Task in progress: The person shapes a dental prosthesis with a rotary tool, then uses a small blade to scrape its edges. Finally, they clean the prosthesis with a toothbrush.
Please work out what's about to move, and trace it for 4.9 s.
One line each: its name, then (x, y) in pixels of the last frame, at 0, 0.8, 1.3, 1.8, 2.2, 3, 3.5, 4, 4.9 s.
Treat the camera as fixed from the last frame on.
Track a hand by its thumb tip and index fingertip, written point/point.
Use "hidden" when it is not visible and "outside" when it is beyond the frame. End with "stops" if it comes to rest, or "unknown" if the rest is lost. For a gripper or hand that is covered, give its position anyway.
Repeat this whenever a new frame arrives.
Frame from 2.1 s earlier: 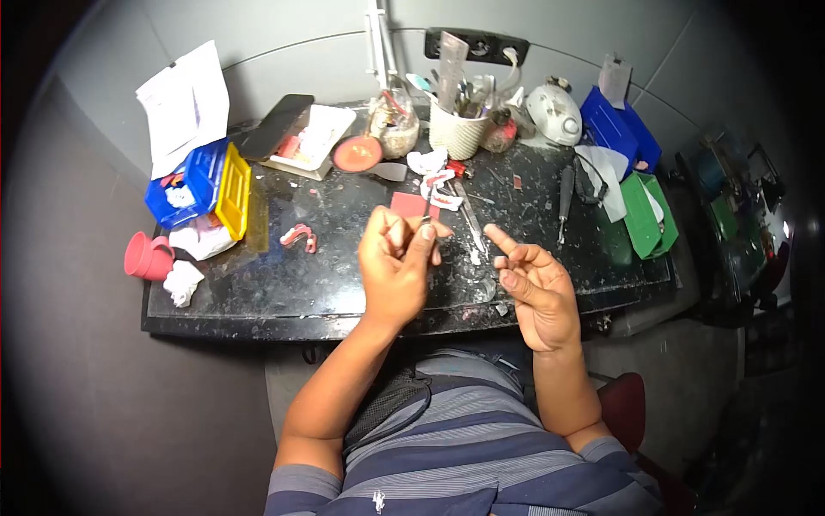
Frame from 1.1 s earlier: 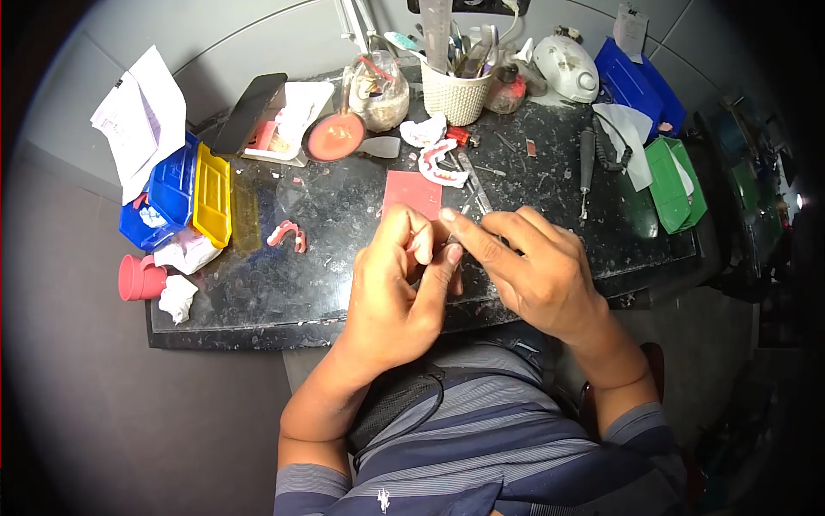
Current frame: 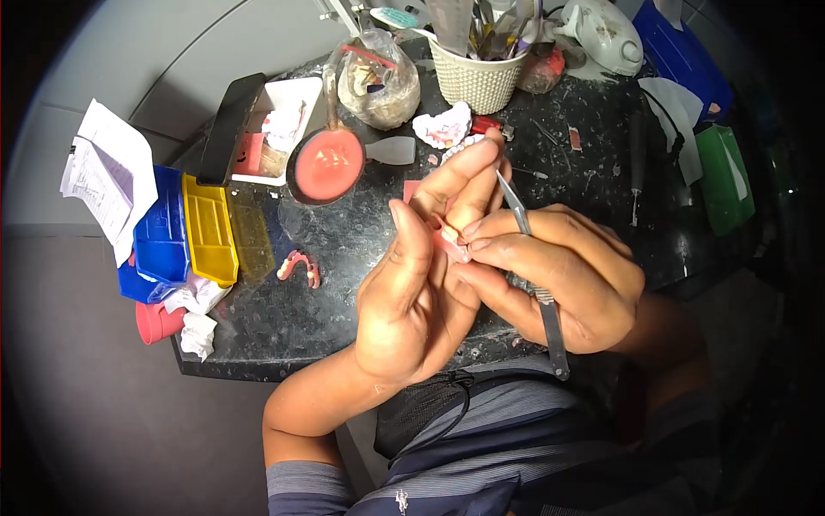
metal scalpel: (538, 277) (609, 298) (592, 283) (644, 231) (559, 246) (565, 257) (580, 306) (581, 302) (544, 293)
small pink partial denture with one tooth: (449, 241) (490, 281) (466, 269) (458, 245) (471, 242) (467, 247) (457, 245) (450, 241) (449, 251)
left hand: (389, 193)/(479, 144) (459, 307)/(499, 207) (464, 289)/(473, 231) (449, 263)/(465, 212) (462, 261)/(469, 216) (458, 262)/(466, 229) (456, 270)/(432, 236) (456, 270)/(430, 235) (460, 280)/(424, 255)
right hand: (479, 272)/(496, 243) (529, 318)/(550, 282) (520, 325)/(532, 270) (604, 225)/(602, 146) (520, 264)/(540, 210) (540, 270)/(539, 209) (529, 304)/(529, 266) (531, 300)/(535, 263) (504, 297)/(514, 274)

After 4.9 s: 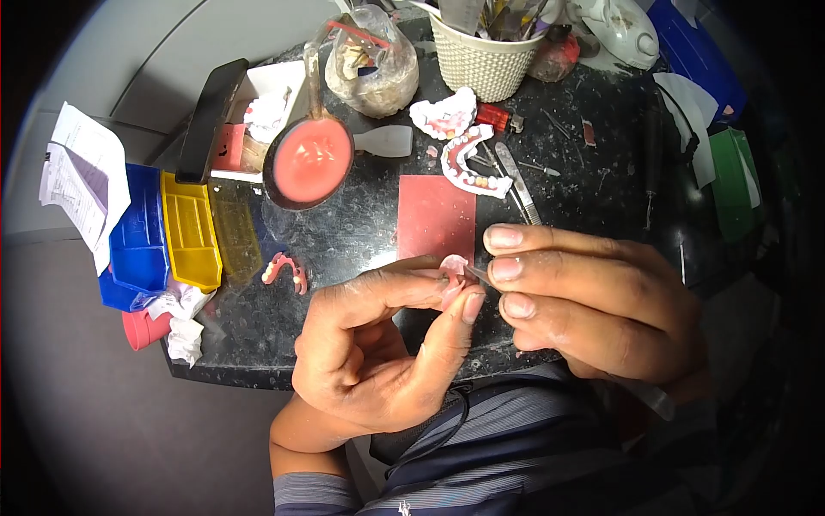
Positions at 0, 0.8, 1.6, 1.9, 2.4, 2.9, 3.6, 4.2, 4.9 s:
metal scalpel: (567, 330) (568, 336) (579, 246) (588, 324) (554, 356) (553, 357) (544, 347) (609, 308) (595, 245)
small pink partial denture with one tooth: (454, 272) (455, 274) (458, 256) (452, 261) (454, 271) (453, 270) (452, 269) (452, 258) (455, 280)
left hand: (465, 304)/(423, 281) (466, 307)/(427, 279) (455, 286)/(440, 261) (451, 282)/(431, 245) (455, 290)/(438, 283) unknown
right hand: (519, 329)/(535, 309) (517, 319)/(537, 309) (539, 196)/(537, 180) (538, 279)/(537, 256) (503, 322)/(518, 308) (505, 319)/(518, 308) (510, 302)/(510, 303) (563, 295)/(570, 234) (576, 267)/(540, 247)

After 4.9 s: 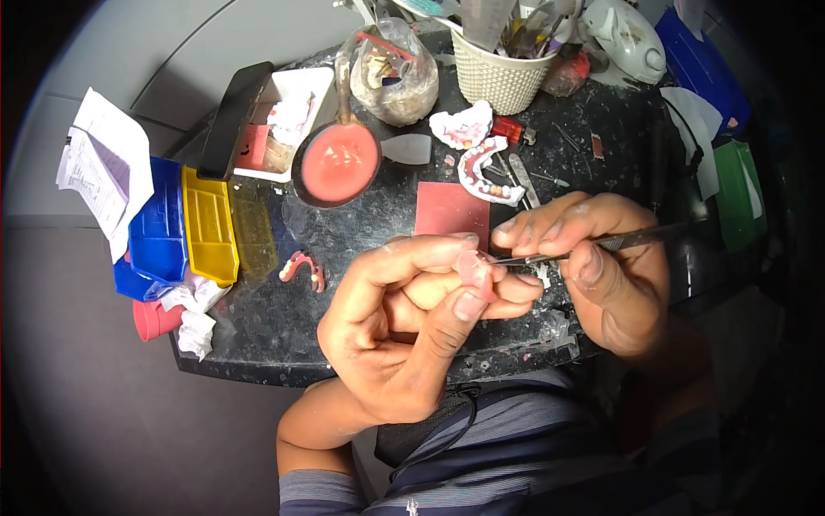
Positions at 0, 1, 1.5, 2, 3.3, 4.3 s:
metal scalpel: (599, 244) (557, 251) (557, 250) (556, 245) (588, 248) (580, 246)
small pink partial denture with one tooth: (474, 273) (473, 285) (469, 284) (478, 291) (483, 307) (474, 309)
left hand: (474, 300)/(461, 229) (486, 317)/(441, 244) (481, 313)/(440, 243) (486, 314)/(456, 255) (468, 320)/(472, 259) (481, 318)/(466, 273)
right hand: (582, 262)/(551, 246) (565, 259)/(527, 249) (555, 256)/(523, 251) (555, 248)/(519, 255) (585, 265)/(555, 258) (578, 258)/(537, 260)

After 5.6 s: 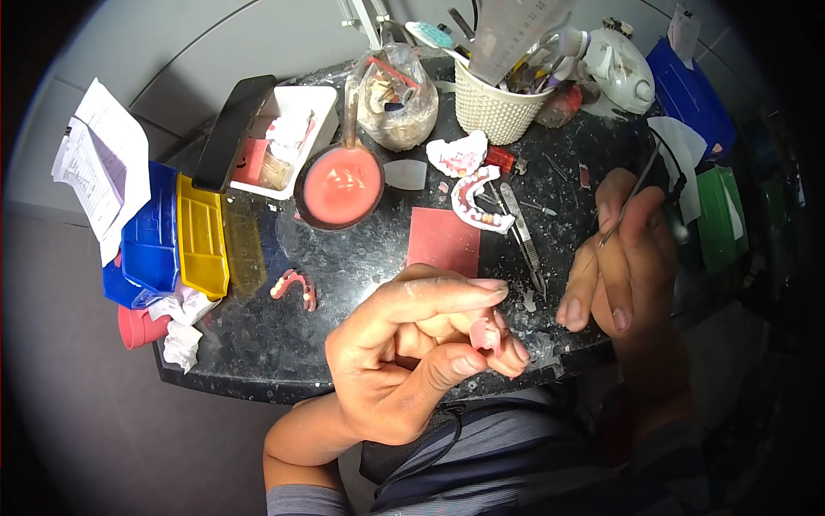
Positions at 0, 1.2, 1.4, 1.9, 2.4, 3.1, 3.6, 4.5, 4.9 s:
metal scalpel: (632, 196) (594, 292) (584, 281) stops
small pink partial denture with one tooth: (485, 335) (477, 319) stops
left hand: (484, 363)/(473, 295) (464, 324)/(484, 283) (476, 327)/(487, 291) (481, 327)/(485, 297) (484, 323)/(487, 297) (474, 324)/(488, 287) (467, 320)/(488, 283) stops
right hand: (658, 196)/(605, 221) (588, 325)/(555, 305) (578, 294)/(550, 299) (567, 289)/(548, 298) (570, 291)/(547, 303) (568, 294)/(545, 306) (568, 301)/(546, 313) (569, 296)/(545, 301) (570, 297)/(543, 302)

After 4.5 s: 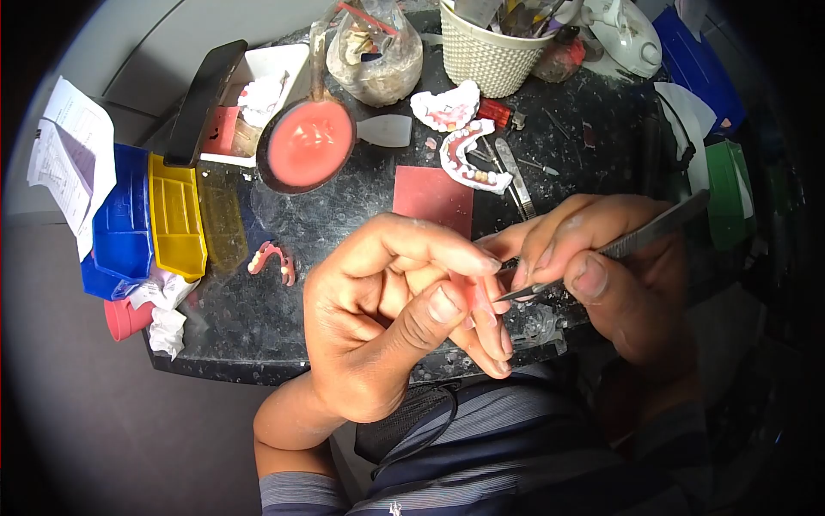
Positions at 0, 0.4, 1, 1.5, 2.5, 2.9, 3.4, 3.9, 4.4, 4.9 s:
metal scalpel: (603, 253) (603, 254) (606, 259) (605, 254) (600, 253) (596, 246) (607, 238) (630, 315) (628, 330) (615, 309)
left hand: (451, 295)/(478, 250) (452, 294)/(477, 255) (446, 292)/(472, 252) (445, 290)/(471, 251) (438, 282)/(462, 247) (439, 280)/(464, 247) (442, 281)/(465, 244) (460, 306)/(469, 246) (461, 298)/(459, 250) (450, 284)/(470, 242)
right hand: (587, 272)/(554, 276) (589, 273)/(552, 277) (582, 279)/(556, 287) (577, 274)/(553, 277) (573, 271)/(544, 276) (573, 257)/(544, 267) (606, 238)/(566, 248) (627, 383)/(581, 306) (615, 388)/(571, 316) (598, 383)/(570, 289)

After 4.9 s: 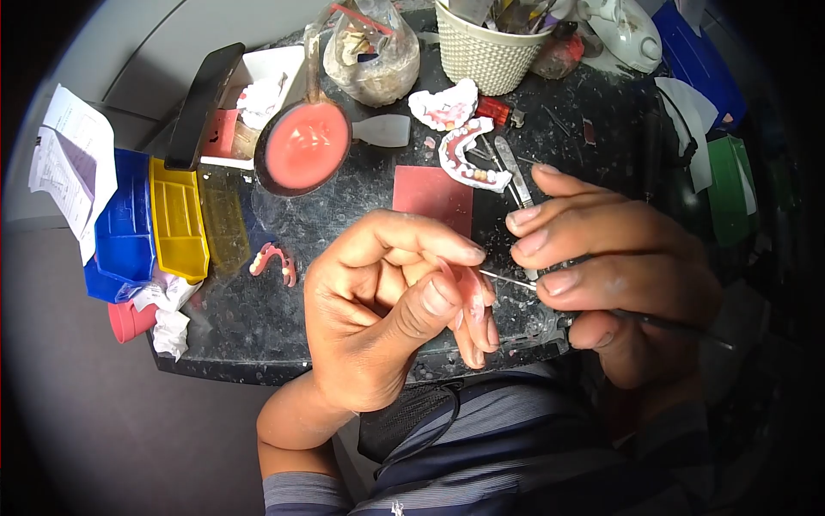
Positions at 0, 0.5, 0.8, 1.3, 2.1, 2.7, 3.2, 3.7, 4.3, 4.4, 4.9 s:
metal scalpel: (612, 311) (605, 311) (610, 335) (610, 332) (610, 340) (601, 369) (597, 366) (594, 367) (584, 377) stops
small pink partial denture with one tooth: (469, 292) (467, 291) (465, 293) (465, 292) (469, 300) (475, 331) (473, 333) (473, 333) (472, 335) stops
left hand: (444, 286)/(466, 243) (441, 281)/(475, 247) (433, 278)/(471, 245) (436, 278)/(467, 248) (447, 280)/(476, 255) (469, 289)/(487, 285) (480, 287)/(480, 297) (476, 288)/(476, 299) (473, 298)/(478, 310) (474, 297)/(479, 312) (472, 301)/(476, 318)
right hand: (594, 387)/(567, 290) (597, 402)/(574, 302) (580, 394)/(563, 310) (579, 384)/(555, 314) (587, 405)/(563, 326) (550, 411)/(541, 357) (547, 409)/(543, 363) (542, 402)/(540, 360) (534, 399)/(537, 361) stops

